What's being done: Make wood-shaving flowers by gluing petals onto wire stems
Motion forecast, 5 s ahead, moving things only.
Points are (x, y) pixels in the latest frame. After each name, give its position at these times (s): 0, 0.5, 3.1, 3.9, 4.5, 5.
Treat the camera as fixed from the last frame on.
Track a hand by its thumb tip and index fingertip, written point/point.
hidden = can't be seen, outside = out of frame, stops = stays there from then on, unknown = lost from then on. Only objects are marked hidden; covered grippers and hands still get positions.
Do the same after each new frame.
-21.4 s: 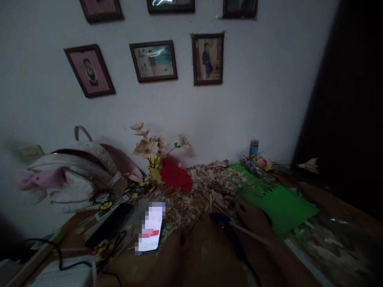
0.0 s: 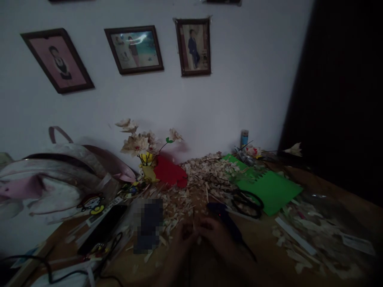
blue hot glue gun: (223, 216) (223, 216) (223, 216) (219, 216) (220, 209) (221, 204)
left hand: (199, 231)/(195, 226) (198, 231)/(191, 234) (187, 191)/(185, 189) (183, 217)/(183, 221) (178, 215)/(177, 221) (180, 218)/(179, 222)
right hand: (197, 229)/(194, 228) (197, 230)/(195, 227) (246, 204)/(244, 197) (233, 230)/(230, 230) unknown

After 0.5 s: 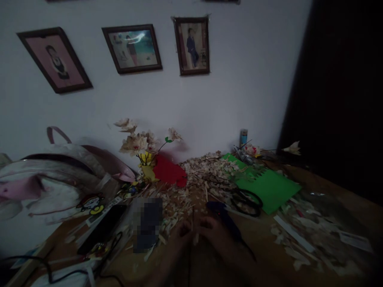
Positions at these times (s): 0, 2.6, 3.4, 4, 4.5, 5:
blue hot glue gun: (223, 214) (223, 214) (218, 215) (220, 208) (220, 203) (220, 203)
left hand: (197, 230)/(190, 233) (187, 191)/(185, 188) (183, 217)/(182, 220) (178, 215)/(177, 220) (180, 217)/(179, 221) (182, 218)/(178, 223)
right hand: (196, 229)/(195, 226) (245, 202)/(244, 196) (232, 228)/(229, 229) unknown

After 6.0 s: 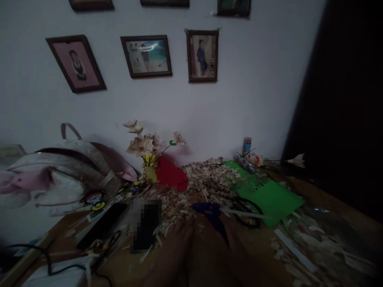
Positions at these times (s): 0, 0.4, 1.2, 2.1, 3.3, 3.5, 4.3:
blue hot glue gun: (212, 215) (221, 211) stops
thin dark wire stem: (186, 242) (186, 242) (185, 241) (196, 231) (197, 231) (197, 231) hidden
small wood-shaving petal: hidden hidden (178, 222) (182, 228) (189, 228) stops
left hand: (184, 241)/(197, 229) (186, 231)/(189, 232) (179, 222)/(180, 226) (183, 227)/(182, 231) (191, 229)/(189, 233) (189, 228)/(188, 232) (187, 234)/(186, 237)
right hand: (218, 232)/(219, 214) (224, 223)/(226, 211) (184, 238)/(184, 226) (196, 233)/(198, 244) unknown

